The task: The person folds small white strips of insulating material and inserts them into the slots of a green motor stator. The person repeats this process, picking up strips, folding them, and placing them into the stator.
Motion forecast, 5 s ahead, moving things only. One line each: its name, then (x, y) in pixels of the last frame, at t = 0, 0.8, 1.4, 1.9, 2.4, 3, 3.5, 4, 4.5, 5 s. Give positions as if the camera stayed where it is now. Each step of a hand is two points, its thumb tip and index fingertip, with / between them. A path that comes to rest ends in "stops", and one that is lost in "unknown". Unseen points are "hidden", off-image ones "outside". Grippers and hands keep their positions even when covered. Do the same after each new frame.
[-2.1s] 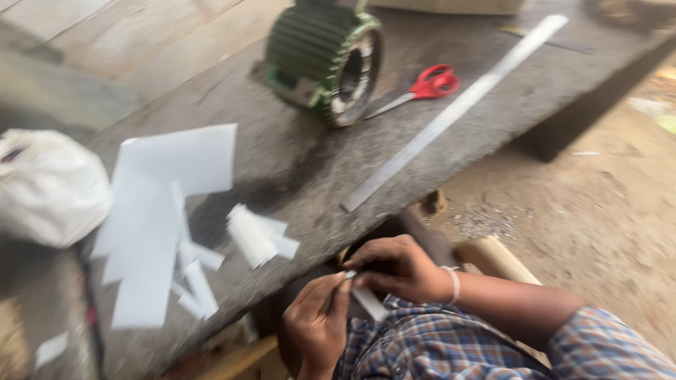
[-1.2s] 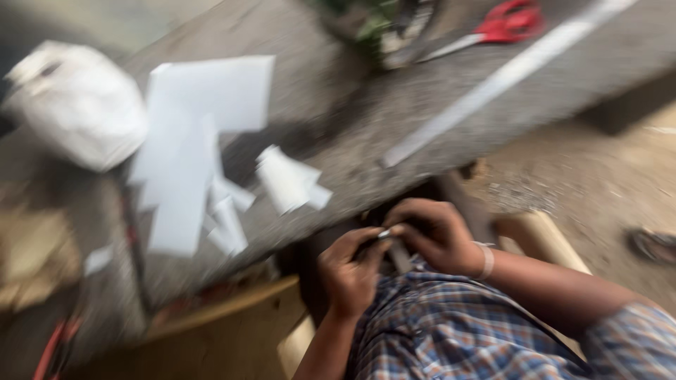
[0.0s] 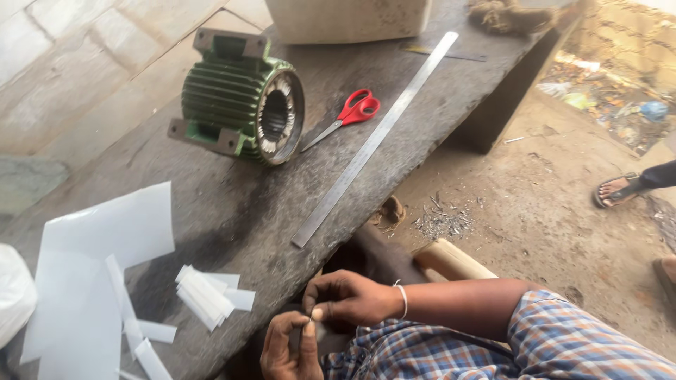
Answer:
small white insulating strip: (319, 329) (298, 292) (285, 268) (290, 260) (295, 252) (288, 258) (294, 254) (292, 256) (291, 257) (293, 261)
left hand: (310, 324)/(308, 322) (316, 322)/(314, 322) (331, 271)/(309, 256) (325, 266)/(308, 240) (322, 264)/(306, 240) (318, 267)/(301, 248) (302, 269)/(301, 255) (327, 267)/(312, 240) (322, 265)/(309, 242) (324, 270)/(307, 257)
right hand: (315, 318)/(310, 315) (328, 327)/(324, 316) (317, 232)/(311, 222) (310, 239)/(296, 233) (303, 231)/(289, 226) (320, 237)/(302, 232) (317, 219)/(305, 214) (317, 237)/(301, 231) (309, 234)/(295, 228) (318, 242)/(296, 235)

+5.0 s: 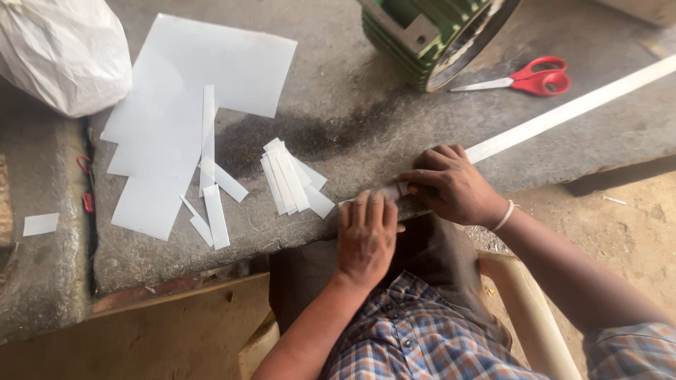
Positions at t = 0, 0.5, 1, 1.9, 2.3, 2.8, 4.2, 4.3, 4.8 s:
small white insulating strip: (372, 194) (418, 255) (399, 254) (403, 267) (403, 268) (402, 270) (496, 15) stops
left hand: (397, 220)/(389, 199) (420, 258)/(416, 255) (398, 264)/(397, 249) (396, 270)/(398, 259) (393, 270)/(393, 262) (399, 273)/(395, 267) (322, 228)/(319, 218) stops
right hand: (414, 193)/(397, 174) (424, 251)/(420, 249) (408, 274)/(401, 257) (407, 277)/(407, 259) (406, 282)/(403, 264) (404, 282)/(401, 266) (485, 32)/(489, 33) (484, 33)/(488, 34) (486, 33)/(488, 39)

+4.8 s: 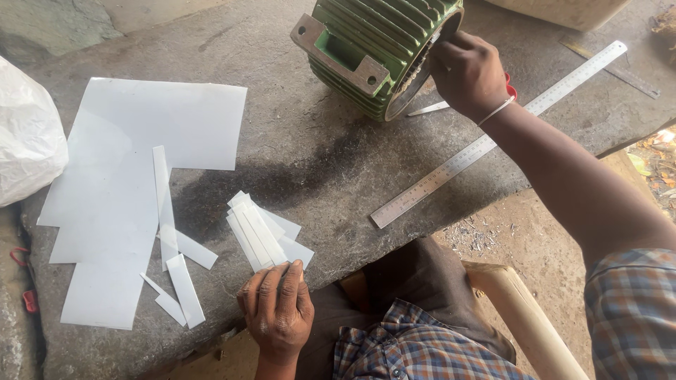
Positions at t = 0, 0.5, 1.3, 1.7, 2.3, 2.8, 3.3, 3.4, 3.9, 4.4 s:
small white insulating strip: (435, 38) (436, 39) (436, 37) (435, 38) (435, 55) (433, 53) (431, 52) (432, 53) hidden hidden
left hand: (302, 273)/(297, 263) (301, 274)/(298, 263) (301, 274)/(298, 263) (300, 273)/(297, 262) (301, 273)/(298, 262) (301, 272)/(297, 261) (302, 273)/(297, 262) (302, 274)/(298, 262) (320, 281)/(314, 267) outside
right hand: (431, 57)/(435, 63) (430, 60)/(429, 59) (428, 61)/(430, 57) (431, 63)/(431, 59) (435, 66)/(442, 69) (424, 60)/(432, 61) (435, 53)/(452, 20) (435, 49)/(453, 21) (438, 46)/(458, 7) (438, 236)/(447, 217)

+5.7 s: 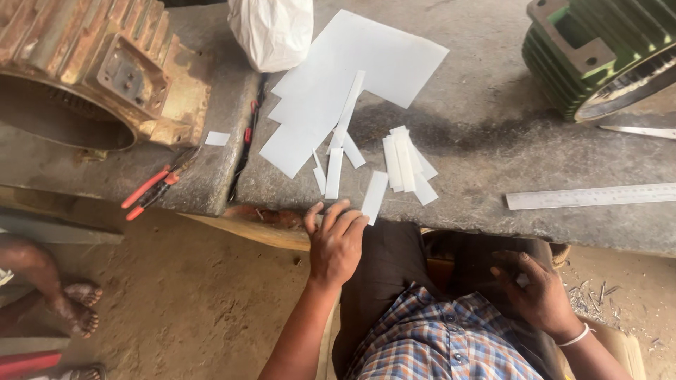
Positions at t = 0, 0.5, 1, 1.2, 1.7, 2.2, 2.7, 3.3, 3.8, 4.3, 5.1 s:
small white insulating strip: (374, 197) (473, 267) (467, 290) (472, 293) (474, 291) (472, 287) (462, 278) (463, 274) (452, 271) (457, 274) (463, 291)
left hand: (364, 222)/(365, 212) (482, 250)/(480, 226) (473, 263)/(474, 253) (471, 267)/(472, 255) (475, 264)/(474, 256) (474, 265)/(473, 256) (465, 259)/(467, 257) (464, 263)/(465, 262) (444, 263)/(446, 263) (449, 261)/(450, 263) (454, 265)/(453, 254)
right hand: (496, 274)/(497, 254) (493, 262)/(498, 235) (480, 269)/(481, 264) (481, 271)/(482, 266) (484, 268)/(480, 259) (485, 262)/(482, 258) (485, 262)/(476, 262) (478, 263)/(468, 264) (471, 267)/(462, 264) (477, 273)/(466, 273) (477, 270)/(477, 266)

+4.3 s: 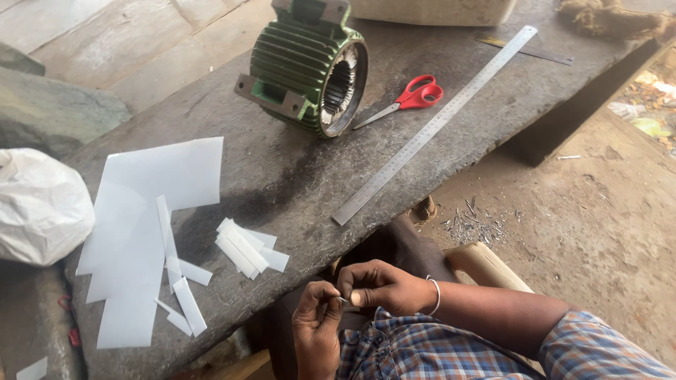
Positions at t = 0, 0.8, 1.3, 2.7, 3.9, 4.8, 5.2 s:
small white insulating strip: (346, 304) (359, 315) (361, 312) (354, 298) (344, 305) (315, 239) (317, 234)
left hand: (338, 296)/(339, 298) (341, 298)/(335, 288) (342, 294)/(337, 288) (349, 302)/(346, 303) (336, 314)/(336, 310) (365, 257)/(342, 230) (349, 253)/(342, 223)
right hand: (351, 296)/(348, 300) (351, 293)/(349, 289) (356, 292)/(347, 281) (351, 297)/(349, 294) (348, 294)/(344, 298) (349, 200)/(347, 192) (349, 223)/(332, 214)

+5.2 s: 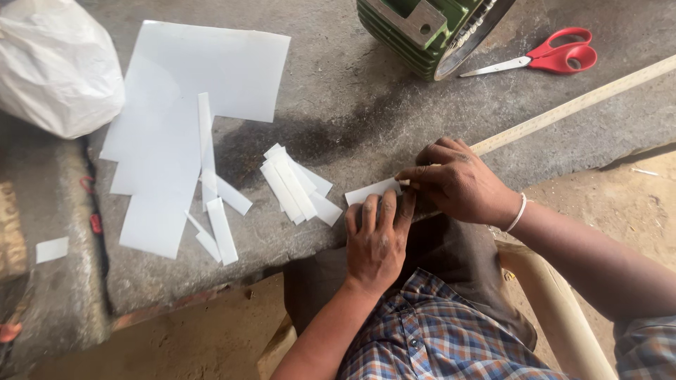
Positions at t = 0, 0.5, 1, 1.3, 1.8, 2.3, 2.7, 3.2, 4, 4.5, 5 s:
long steel ruler: (565, 110) (556, 101) (617, 95) (670, 85) (629, 103) (599, 98) (587, 105) (593, 102) (619, 109) stops
small white insulating strip: (373, 191) (375, 191) (365, 190) (390, 194) (390, 195) (403, 184) (399, 186) (395, 185) (406, 221) (414, 250) (401, 244)
left hand: (402, 221)/(408, 188) (400, 220)/(406, 190) (396, 229)/(385, 198) (378, 226)/(393, 202) (438, 236)/(416, 197) (436, 225)/(432, 185) (420, 217)/(429, 186) (419, 215)/(413, 184) (427, 274)/(417, 266) (402, 261)/(393, 236) (386, 249)/(381, 232)
right hand: (416, 191)/(400, 176) (414, 182)/(395, 167) (424, 200)/(407, 188) (432, 170)/(421, 153) (446, 168)/(435, 157) (442, 185)/(428, 167) (426, 178)/(415, 157) (433, 188)/(416, 167) (433, 259)/(427, 256) (406, 273)/(404, 240) (392, 265)/(391, 228)

